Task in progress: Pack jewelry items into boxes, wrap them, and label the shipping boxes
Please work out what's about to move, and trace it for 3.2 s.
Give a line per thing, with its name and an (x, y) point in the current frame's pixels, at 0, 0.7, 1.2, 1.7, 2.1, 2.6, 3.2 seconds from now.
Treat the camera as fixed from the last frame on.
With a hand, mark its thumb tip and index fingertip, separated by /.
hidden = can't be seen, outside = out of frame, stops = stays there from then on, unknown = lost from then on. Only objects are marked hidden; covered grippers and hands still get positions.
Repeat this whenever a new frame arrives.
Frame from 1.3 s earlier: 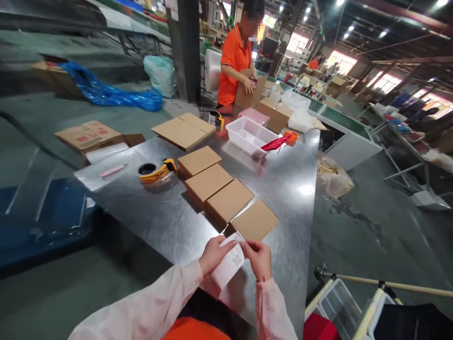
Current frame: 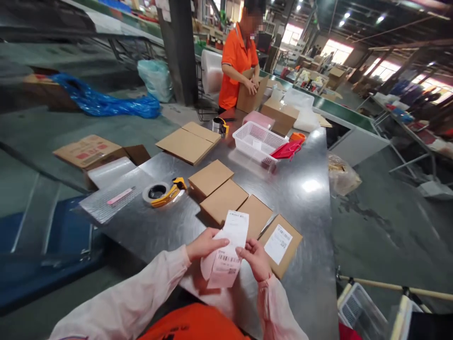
strip of shipping labels: (226, 251) (226, 248) (225, 258) (183, 267) (187, 252) (197, 244) (198, 248)
white shipping label: (234, 231) (229, 240) (241, 234) (248, 216) stops
left hand: (231, 241)/(230, 242) (232, 236)/(231, 235) (238, 236)/(232, 242) (182, 262)/(184, 263) (176, 241)/(185, 242) (188, 212)/(190, 209) (191, 222)/(200, 213)
right hand: (238, 246)/(239, 239) (233, 236)/(236, 233) (249, 217)/(252, 220) (232, 221)/(239, 208) (205, 256)/(197, 242) (198, 249)/(185, 252) (199, 240)/(198, 237)

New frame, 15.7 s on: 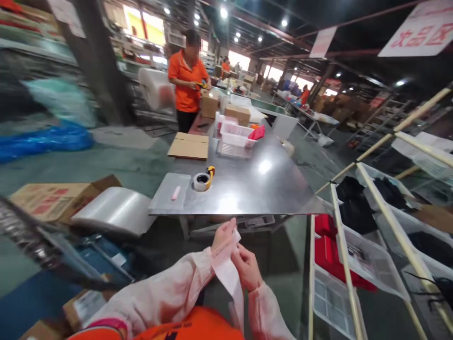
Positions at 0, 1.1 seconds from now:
left hand: (235, 217)/(233, 233) (276, 235)/(274, 238)

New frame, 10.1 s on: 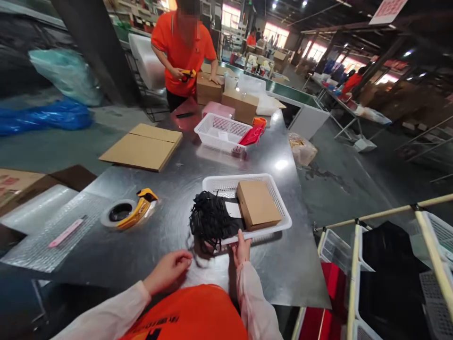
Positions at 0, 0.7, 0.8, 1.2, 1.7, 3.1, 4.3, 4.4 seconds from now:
white plastic basket with black pouches: (242, 208) (221, 176) (221, 176) (221, 176) (221, 176) (221, 176) hidden hidden
cardboard box with flip lid: (258, 204) (236, 171) (236, 172) (239, 173) (237, 174) (236, 174) hidden hidden
banded stack of paper slips: (233, 210) (217, 179) (215, 175) (206, 158) (202, 198) (202, 224) hidden hidden
left hand: (196, 261)/(194, 263) (227, 184)/(225, 183) (224, 182)/(223, 181) (198, 161)/(205, 158) (193, 195)/(200, 194) (199, 218)/(207, 215) unknown
right hand: (230, 228)/(229, 230) (229, 192)/(232, 186) (229, 191)/(234, 181) (271, 166)/(271, 164) (271, 169)/(276, 159) (240, 196)/(241, 193) unknown

